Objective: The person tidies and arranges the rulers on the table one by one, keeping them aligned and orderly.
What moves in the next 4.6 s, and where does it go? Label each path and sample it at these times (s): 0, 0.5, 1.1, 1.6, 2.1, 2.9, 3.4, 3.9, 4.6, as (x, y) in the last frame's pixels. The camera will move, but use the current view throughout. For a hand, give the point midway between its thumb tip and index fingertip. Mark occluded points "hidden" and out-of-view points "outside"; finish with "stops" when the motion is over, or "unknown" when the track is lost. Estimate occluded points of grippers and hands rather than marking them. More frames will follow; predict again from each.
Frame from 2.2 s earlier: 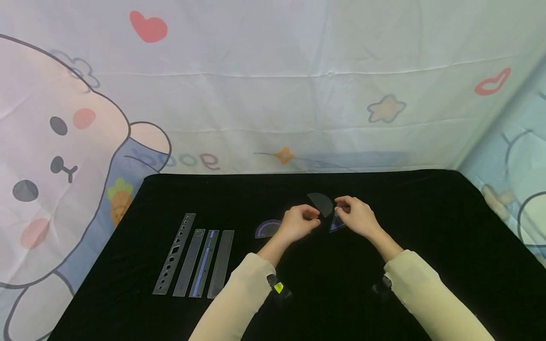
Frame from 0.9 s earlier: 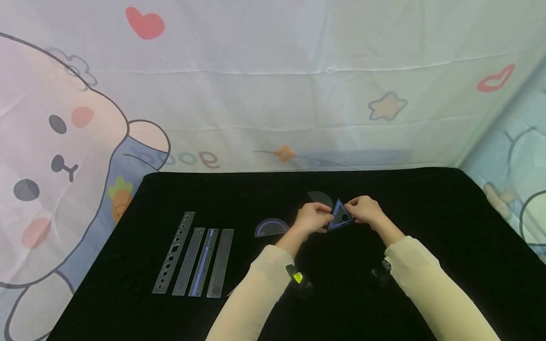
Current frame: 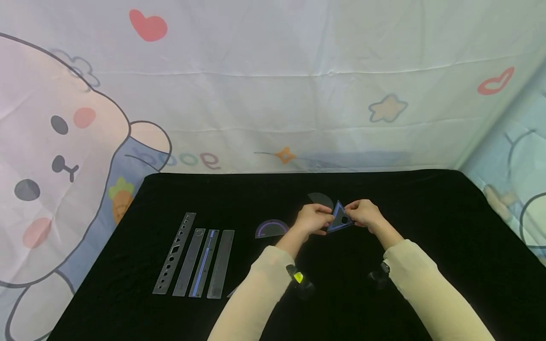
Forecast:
blue triangular set square: (340, 219) (338, 219) (336, 222) (333, 228) (329, 229) (327, 229) (330, 235) (326, 249) (322, 266)
left hand: (327, 212) (328, 213) (328, 215) (325, 224) (322, 227) (320, 230) (313, 226) (313, 237) (309, 255)
right hand: (339, 208) (339, 208) (336, 209) (332, 213) (333, 213) (330, 225) (332, 227) (325, 237) (321, 251)

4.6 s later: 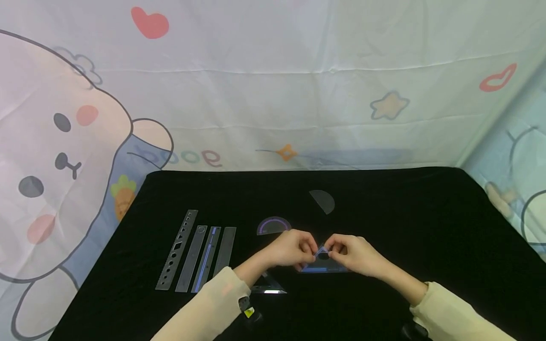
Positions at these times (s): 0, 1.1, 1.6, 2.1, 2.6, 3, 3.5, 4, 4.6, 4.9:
blue triangular set square: (323, 262) (319, 280) stops
left hand: (311, 252) (307, 267) (308, 268) (309, 267) (309, 266) (309, 266) (301, 258) (284, 240) (263, 225) (259, 220)
right hand: (322, 248) (318, 264) (319, 265) (318, 265) (318, 264) (317, 264) (314, 256) (310, 241) (304, 223) (299, 222)

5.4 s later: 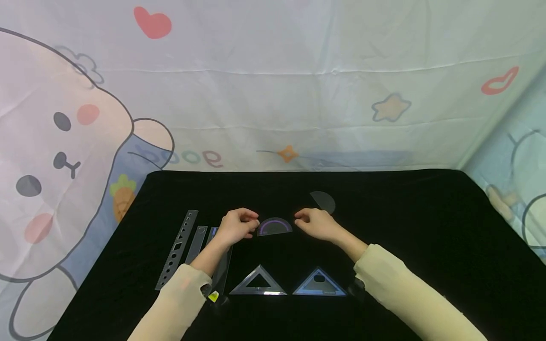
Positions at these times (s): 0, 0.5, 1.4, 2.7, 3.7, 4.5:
purple-arc protractor: (275, 227) (275, 227) (276, 226) (276, 229) (287, 234) (307, 242)
left hand: (257, 217) (259, 216) (263, 217) (267, 222) (276, 226) (297, 232)
right hand: (293, 216) (288, 213) (285, 215) (282, 218) (289, 225) (308, 232)

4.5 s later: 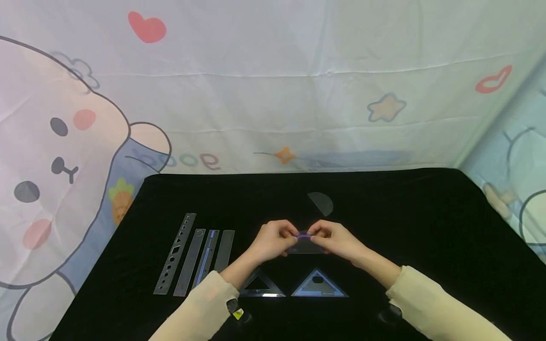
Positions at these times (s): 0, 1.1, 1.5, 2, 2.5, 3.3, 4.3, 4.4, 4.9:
purple-arc protractor: (305, 243) (338, 254) (349, 265) (364, 275) (371, 282) (374, 286) stops
left hand: (294, 234) (325, 244) (335, 252) (349, 260) (357, 268) (359, 271) (357, 270) (358, 270) (352, 263)
right hand: (306, 233) (337, 243) (346, 251) (360, 258) (367, 266) (368, 269) (368, 268) (367, 266) (363, 249)

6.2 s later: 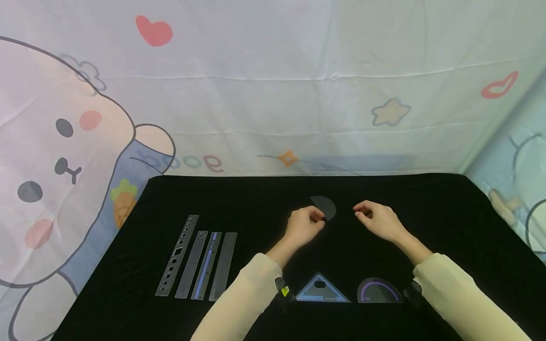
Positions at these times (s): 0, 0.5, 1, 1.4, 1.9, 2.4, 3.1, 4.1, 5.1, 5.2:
clear gray protractor: (324, 207) (324, 207) (324, 207) (324, 207) (325, 206) (324, 207) (324, 207) (328, 209) (332, 224) (332, 225)
left hand: (319, 216) (314, 209) (312, 204) (313, 201) (314, 200) (315, 200) (314, 199) (315, 202) (317, 213) (317, 213)
right hand: (349, 209) (340, 202) (332, 195) (328, 192) (326, 192) (326, 194) (325, 197) (326, 197) (324, 209) (325, 209)

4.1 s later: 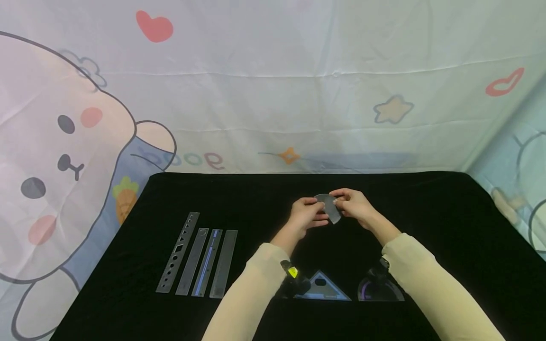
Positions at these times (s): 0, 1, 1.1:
clear gray protractor: (328, 207) (332, 222) (333, 223)
left hand: (316, 200) (318, 211) (318, 211)
right hand: (327, 195) (325, 207) (326, 207)

